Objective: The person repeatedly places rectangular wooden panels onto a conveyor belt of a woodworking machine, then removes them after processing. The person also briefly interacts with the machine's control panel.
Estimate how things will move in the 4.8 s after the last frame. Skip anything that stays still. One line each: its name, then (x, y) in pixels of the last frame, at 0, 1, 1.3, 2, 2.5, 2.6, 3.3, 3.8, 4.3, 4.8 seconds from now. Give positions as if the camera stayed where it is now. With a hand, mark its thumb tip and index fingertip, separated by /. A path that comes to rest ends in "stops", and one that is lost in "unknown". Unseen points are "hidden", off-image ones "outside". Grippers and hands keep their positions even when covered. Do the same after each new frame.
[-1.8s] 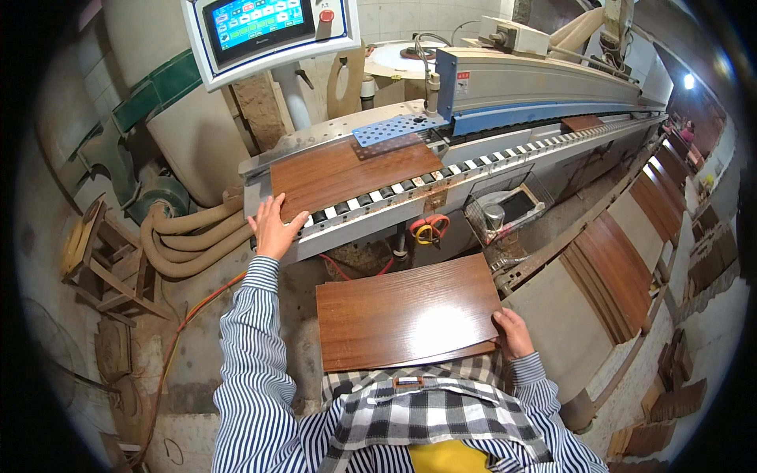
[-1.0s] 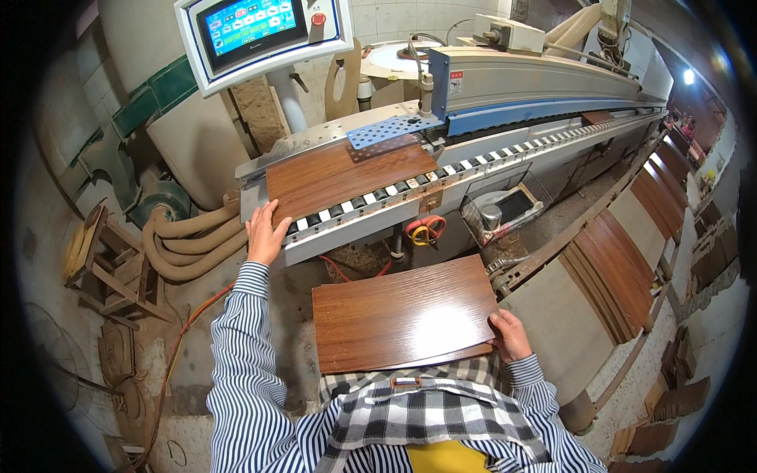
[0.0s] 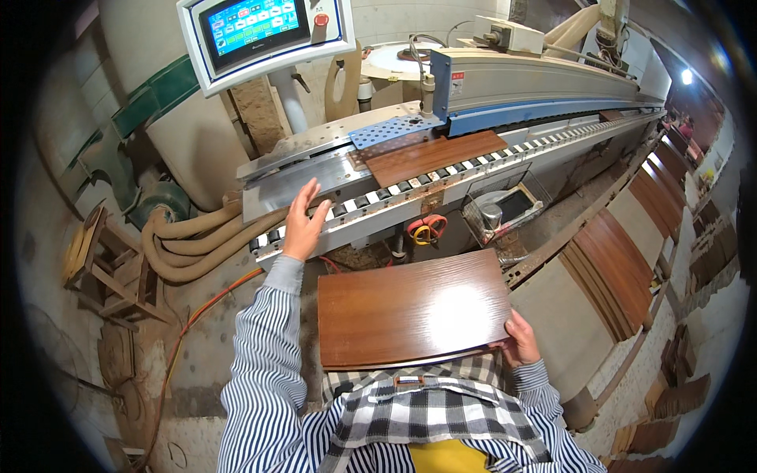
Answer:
brown wood-grain panel: (414, 309) (338, 186) (341, 175) (342, 175) (347, 175) (347, 175) (354, 177) (369, 170) (412, 160) (563, 120)
brown wood-grain panel: hidden (409, 321) (409, 321) (413, 315) (409, 316) (409, 316) (409, 316) (409, 314) (413, 313) (405, 259)
left hand: (326, 204)/(313, 182) (308, 224)/(287, 204) (316, 211)/(291, 194) (312, 214)/(282, 194) (310, 215)/(281, 196) (308, 215)/(281, 196) (297, 219)/(278, 201) (306, 214)/(285, 193) (356, 193)/(333, 171) (309, 250)/(297, 217)
right hand: (509, 319)/(498, 303) (490, 283)/(493, 267) (492, 322)/(503, 310) (500, 311)/(503, 315) (498, 314)/(489, 314) (498, 314)/(489, 313) (496, 314)/(487, 312) (495, 315)/(487, 312) (497, 318)/(490, 305) (508, 290)/(499, 270)

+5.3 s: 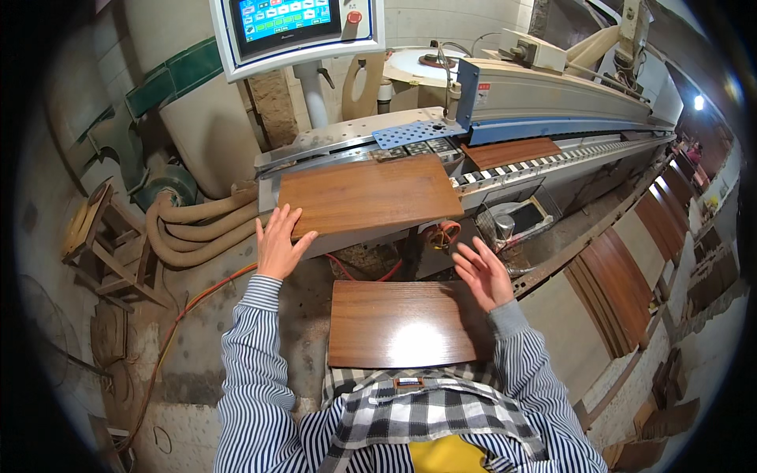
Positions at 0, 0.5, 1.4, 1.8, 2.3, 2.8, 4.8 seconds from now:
brown wood-grain panel: (370, 195) (369, 174) (368, 176) (370, 177) (372, 176) (376, 175) (620, 137)
brown wood-grain panel: (412, 324) (412, 324) (423, 314) (425, 316) (425, 315) (427, 314) (371, 180)
left hand: (313, 235)/(297, 211) (327, 210)/(305, 192) (323, 210)/(297, 190) (322, 211)/(296, 189) (306, 216)/(286, 194) (304, 215)/(287, 194) (328, 212)/(308, 198)
right hand: (486, 250)/(474, 240) (496, 330)/(499, 323) (506, 322)/(502, 325) (502, 327)/(493, 327) (501, 327)/(492, 327) (500, 329)/(491, 327) (496, 325)/(507, 305)

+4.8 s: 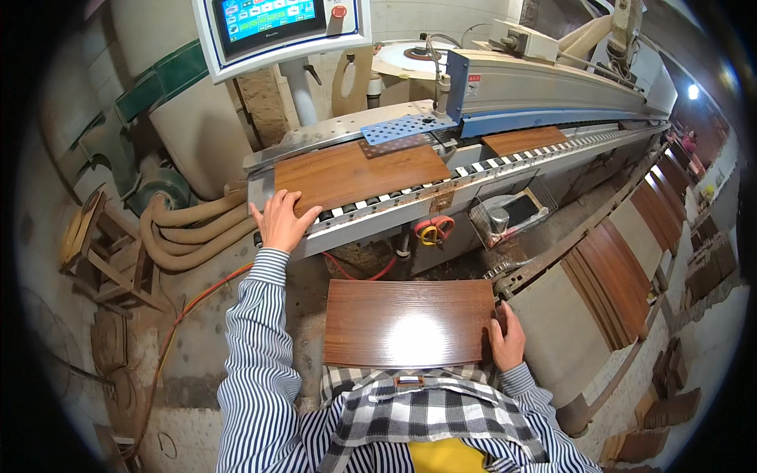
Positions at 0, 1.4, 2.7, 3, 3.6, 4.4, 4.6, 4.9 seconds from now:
brown wood-grain panel: (361, 177) (366, 173) (372, 172) (381, 168) (432, 159) (514, 137) stops
brown wood-grain panel: (409, 323) (413, 315) (414, 316) (413, 315) (417, 312) (374, 209) (360, 192) (357, 173)
left hand: (318, 211)/(297, 198) (314, 209)/(288, 189) (308, 211)/(287, 189) (314, 208)/(292, 186) (365, 185)/(342, 162) (311, 257)/(295, 226) (309, 236)/(289, 212) (319, 209)/(295, 192)
right hand: (493, 321)/(503, 301) (497, 318)/(487, 319) (494, 321)/(486, 318) (493, 322)/(485, 319) (495, 327)/(489, 312) (476, 233)/(459, 224) (478, 255)/(470, 243) (495, 327)/(505, 312)

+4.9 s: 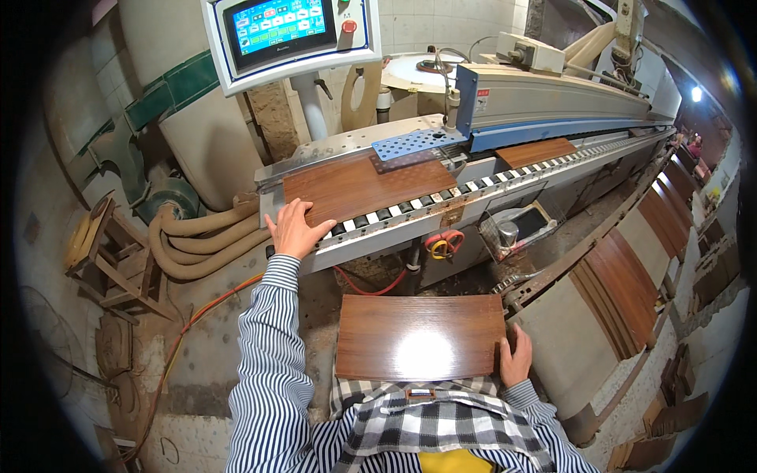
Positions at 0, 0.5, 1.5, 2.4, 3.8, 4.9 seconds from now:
brown wood-grain panel: (369, 189) (369, 190) hidden (380, 191) (466, 165) hidden
brown wood-grain panel: (421, 337) (423, 337) (420, 331) (419, 333) (426, 352) (426, 352)
right hand: (504, 340)/(515, 325) (504, 337)/(507, 341) (492, 335)/(484, 333) (497, 338)/(490, 337) (397, 61)/(387, 39) (319, 55)/(313, 37)

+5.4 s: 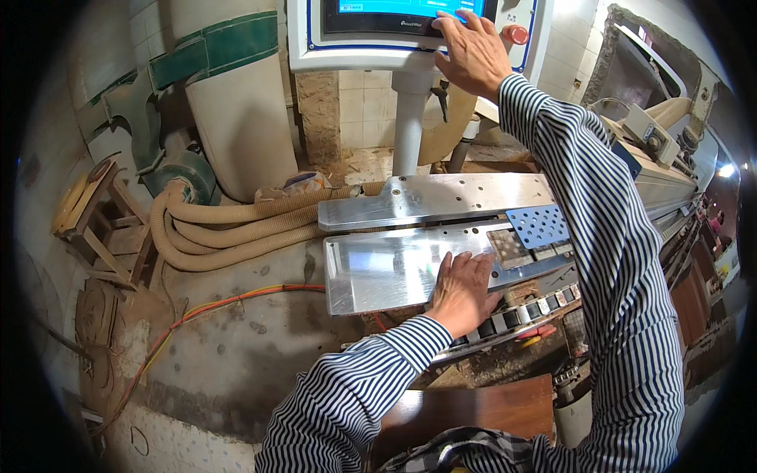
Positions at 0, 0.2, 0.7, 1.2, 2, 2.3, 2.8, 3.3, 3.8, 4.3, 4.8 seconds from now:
right hand: (442, 50)/(441, 22) (434, 45)/(433, 18) (412, 46)/(414, 10) (398, 34)/outside (397, 30)/outside (395, 30)/outside (396, 31)/outside (395, 29)/outside (395, 31)/outside (396, 29)/outside (430, 49)/(434, 15)

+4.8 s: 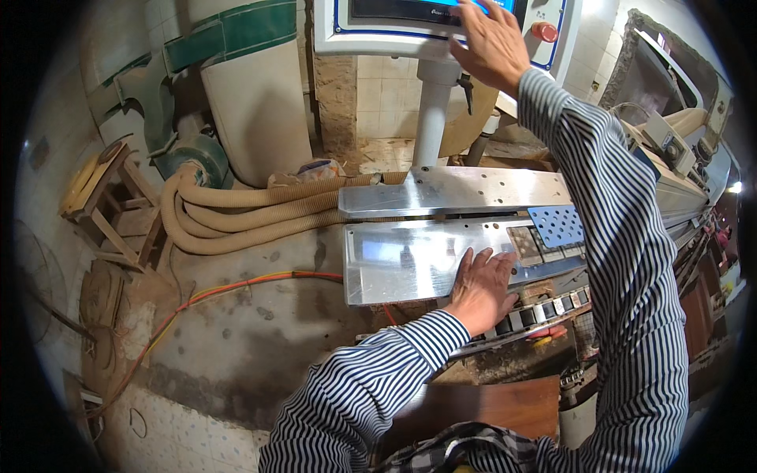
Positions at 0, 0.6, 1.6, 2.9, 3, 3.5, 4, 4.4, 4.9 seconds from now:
brown wood-grain panel: (472, 422) (472, 422) (472, 422) (516, 439) (526, 435) (528, 324) (527, 281) (561, 269) (605, 269)
brown wood-grain panel: hidden hidden hidden hidden hidden (498, 437) (498, 437) (498, 436) (520, 439)
left hand: (511, 297)/(509, 252) (510, 295)/(506, 252) (514, 298)/(510, 259) (419, 446)/(402, 424) (420, 446)/(402, 424) (427, 377)/(420, 336) (438, 308)/(410, 277) (499, 294)/(478, 265) (495, 312)/(486, 283)
right hand: (455, 39)/(460, 5) (493, 53)/(498, 24) (564, 345)/(578, 315) (569, 448)/(575, 426) (583, 443)/(584, 418) (595, 328)/(582, 315) (562, 431)/(564, 423) (546, 436)/(544, 436) (576, 434)/(570, 435)

